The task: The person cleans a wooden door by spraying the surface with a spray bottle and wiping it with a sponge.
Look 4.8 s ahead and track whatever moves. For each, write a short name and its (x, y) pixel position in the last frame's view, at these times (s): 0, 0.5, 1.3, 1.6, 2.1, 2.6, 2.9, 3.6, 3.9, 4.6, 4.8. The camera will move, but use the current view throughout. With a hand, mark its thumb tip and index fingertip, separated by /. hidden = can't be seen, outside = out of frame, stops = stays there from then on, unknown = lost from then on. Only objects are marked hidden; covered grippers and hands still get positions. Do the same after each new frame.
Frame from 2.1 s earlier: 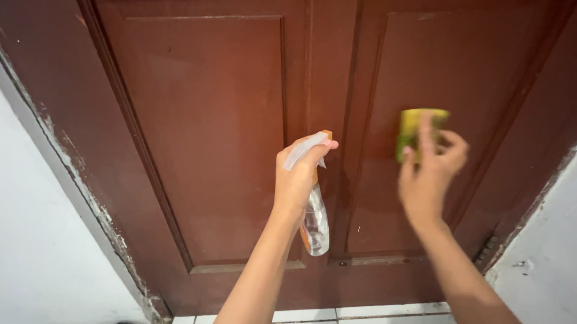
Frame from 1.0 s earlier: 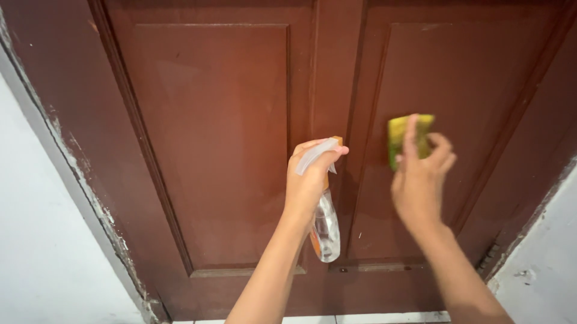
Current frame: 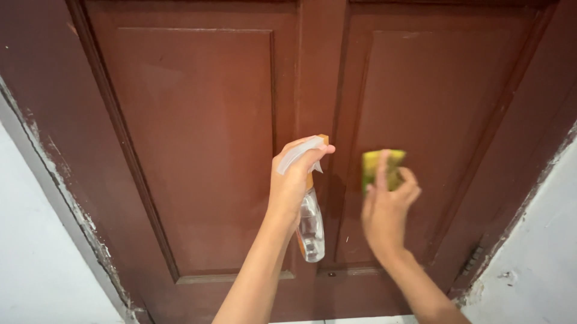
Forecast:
clear spray bottle with orange nozzle: (308, 201) (302, 202) (303, 202) (305, 204) (305, 199) (294, 196) (294, 195) (298, 194) (301, 195) (315, 197) (315, 200)
yellow and green sponge: (382, 170) (408, 167) (365, 160) (425, 151) (360, 160) (366, 162) (427, 157) (425, 168) (381, 154) (392, 147) (431, 158)
left hand: (321, 147)/(322, 139) (315, 148)/(317, 138) (316, 149)/(317, 139) (320, 151)/(323, 144) (315, 145)/(319, 135) (304, 142)/(303, 129) (302, 141)/(303, 128) (306, 140)/(309, 127) (311, 141)/(315, 130) (322, 144)/(325, 130) (326, 147)/(324, 130)
right hand: (372, 189)/(383, 154) (394, 180)/(418, 148) (361, 177)/(368, 151) (411, 162)/(431, 140) (360, 178)/(358, 151) (357, 174)/(379, 150) (410, 164)/(441, 144) (405, 176)/(436, 153) (368, 171)/(391, 141) (380, 165)/(401, 132) (413, 171)/(445, 148)

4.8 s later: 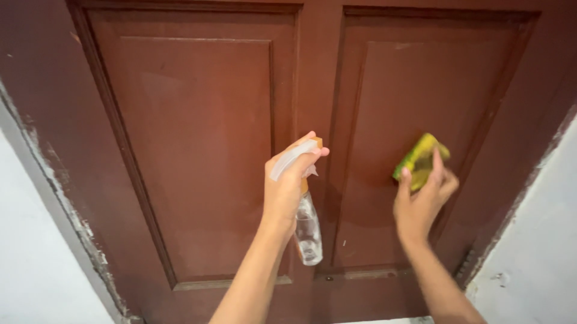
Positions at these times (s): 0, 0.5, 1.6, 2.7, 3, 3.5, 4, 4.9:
clear spray bottle with orange nozzle: (305, 203) (345, 213) (345, 215) (213, 201) (196, 208) (180, 210) (178, 211) (195, 208)
yellow and green sponge: (421, 162) (414, 160) (392, 180) (270, 165) (263, 137) (260, 145) (263, 197) (255, 162)
left hand: (315, 150)/(314, 133) (362, 163)/(367, 160) (359, 166)/(363, 155) (207, 147)/(218, 137) (191, 150)/(202, 140) (178, 153)/(189, 150) (177, 151)/(183, 151) (195, 151)/(207, 150)
right hand: (403, 175)/(436, 152) (402, 176)/(426, 149) (382, 196)/(404, 165) (270, 188)/(270, 152) (261, 158)/(257, 120) (265, 170)/(248, 137) (276, 219)/(252, 194) (279, 185)/(244, 161)

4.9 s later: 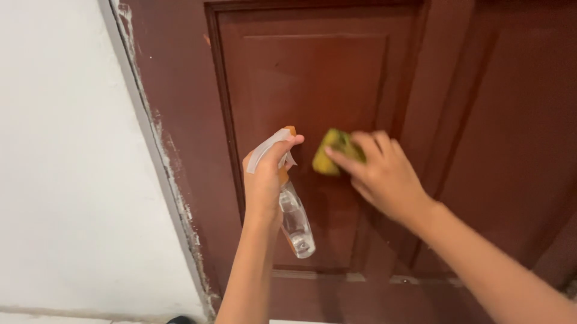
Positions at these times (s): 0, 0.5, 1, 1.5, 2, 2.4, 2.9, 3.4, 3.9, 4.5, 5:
clear spray bottle with orange nozzle: (288, 193) (328, 196) (356, 198) (373, 199) (381, 197) (385, 197) (406, 200) (416, 212) (461, 228) (540, 242) (565, 263)
yellow and green sponge: (338, 153) (402, 115) (440, 161) (453, 161) (473, 174) (525, 179) (554, 159) (497, 165) outside outside outside
left hand: (292, 140)/(299, 140) (340, 144)/(342, 136) (369, 149)/(371, 140) (385, 149)/(388, 144) (393, 148)/(395, 143) (399, 148)/(401, 142) (423, 149)/(427, 148) (437, 159)/(437, 155) (486, 182)/(486, 173) (568, 190)/(568, 192) outside
right hand: (360, 177)/(329, 152) (407, 147)/(392, 114) (445, 184)/(432, 157) (454, 185)/(460, 150) (466, 192)/(484, 160) (503, 191)/(536, 162) (534, 177)/(564, 142) (487, 189)/(502, 152) outside outside outside

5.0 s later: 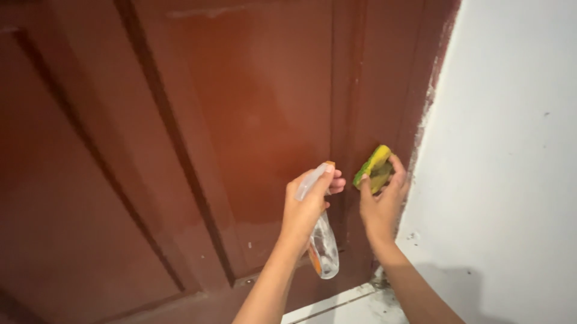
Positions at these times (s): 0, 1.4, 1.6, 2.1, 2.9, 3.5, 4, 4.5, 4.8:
clear spray bottle with orange nozzle: (320, 222) (330, 218) (327, 223) (316, 225) (307, 221) (296, 225) (293, 216) (278, 210) (285, 207)
yellow and green sponge: (374, 169) (391, 175) (413, 164) (381, 163) (376, 182) (374, 192) (379, 185) (384, 175) (362, 161)
left hand: (329, 168)/(338, 173) (341, 164)/(347, 179) (341, 166)/(349, 178) (330, 171)/(339, 178) (323, 165)/(330, 170) (310, 168)/(318, 174) (304, 159)/(310, 161) (287, 152)/(295, 154) (293, 150)/(302, 163)
right hand: (364, 177)/(390, 155) (381, 179)/(408, 167) (404, 172)/(430, 157) (372, 174)/(397, 153) (364, 189)/(393, 172) (367, 194)/(390, 180) (370, 190)/(395, 174) (376, 176)/(400, 164) (357, 169)/(381, 151)

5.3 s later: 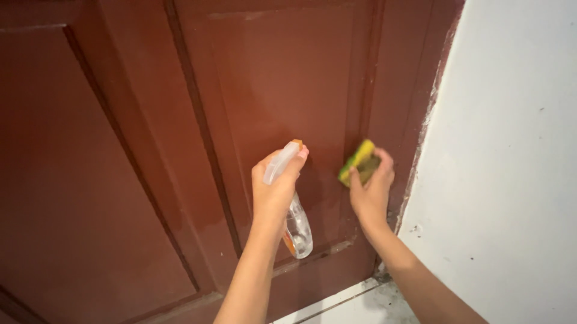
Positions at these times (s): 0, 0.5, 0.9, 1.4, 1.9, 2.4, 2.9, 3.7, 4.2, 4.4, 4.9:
clear spray bottle with orange nozzle: (294, 201) (283, 195) (253, 193) (252, 190) (254, 190) (261, 185) (269, 185) (262, 182) (255, 185) (255, 189) (252, 196)
yellow and green sponge: (359, 164) (304, 199) (343, 154) (325, 162) (327, 157) (328, 164) (325, 160) (295, 162) (293, 152) (316, 156) (337, 134)
left hand: (303, 152)/(304, 150) (289, 144)/(289, 143) (258, 140)/(260, 140) (256, 140)/(259, 140) (257, 140)/(259, 138) (262, 135)/(263, 129) (273, 135)/(276, 131) (267, 132)/(269, 129) (259, 132)/(263, 133) (258, 137)/(261, 136) (258, 143)/(262, 145)
right hand: (353, 169)/(376, 150) (315, 225)/(305, 190) (336, 161)/(353, 136) (317, 172)/(331, 145) (320, 168)/(330, 139) (324, 178)/(330, 150) (324, 173)/(328, 146) (306, 179)/(299, 151) (302, 171)/(297, 142) (317, 172)/(316, 145) (326, 146)/(345, 117)

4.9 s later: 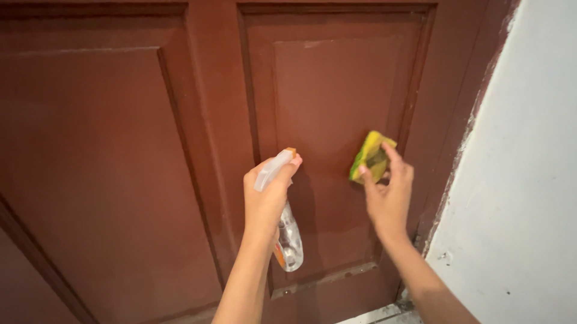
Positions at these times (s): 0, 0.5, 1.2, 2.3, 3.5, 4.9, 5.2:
clear spray bottle with orange nozzle: (285, 212) (269, 212) (212, 206) (126, 235) (123, 274) (156, 303) (162, 298)
yellow and green sponge: (372, 157) (364, 166) (302, 139) (256, 128) (198, 128) (225, 232) (228, 182)
left hand: (297, 159)/(298, 161) (281, 160)/(282, 160) (214, 151)/(218, 144) (135, 166)/(152, 159) (119, 206)/(137, 197) (164, 240)/(175, 241) (170, 242)/(178, 248)
right hand: (360, 168)/(382, 141) (350, 181)/(369, 148) (302, 167)/(301, 131) (259, 152)/(253, 119) (205, 152)/(186, 120) (232, 249)/(212, 229) (233, 204)/(215, 183)

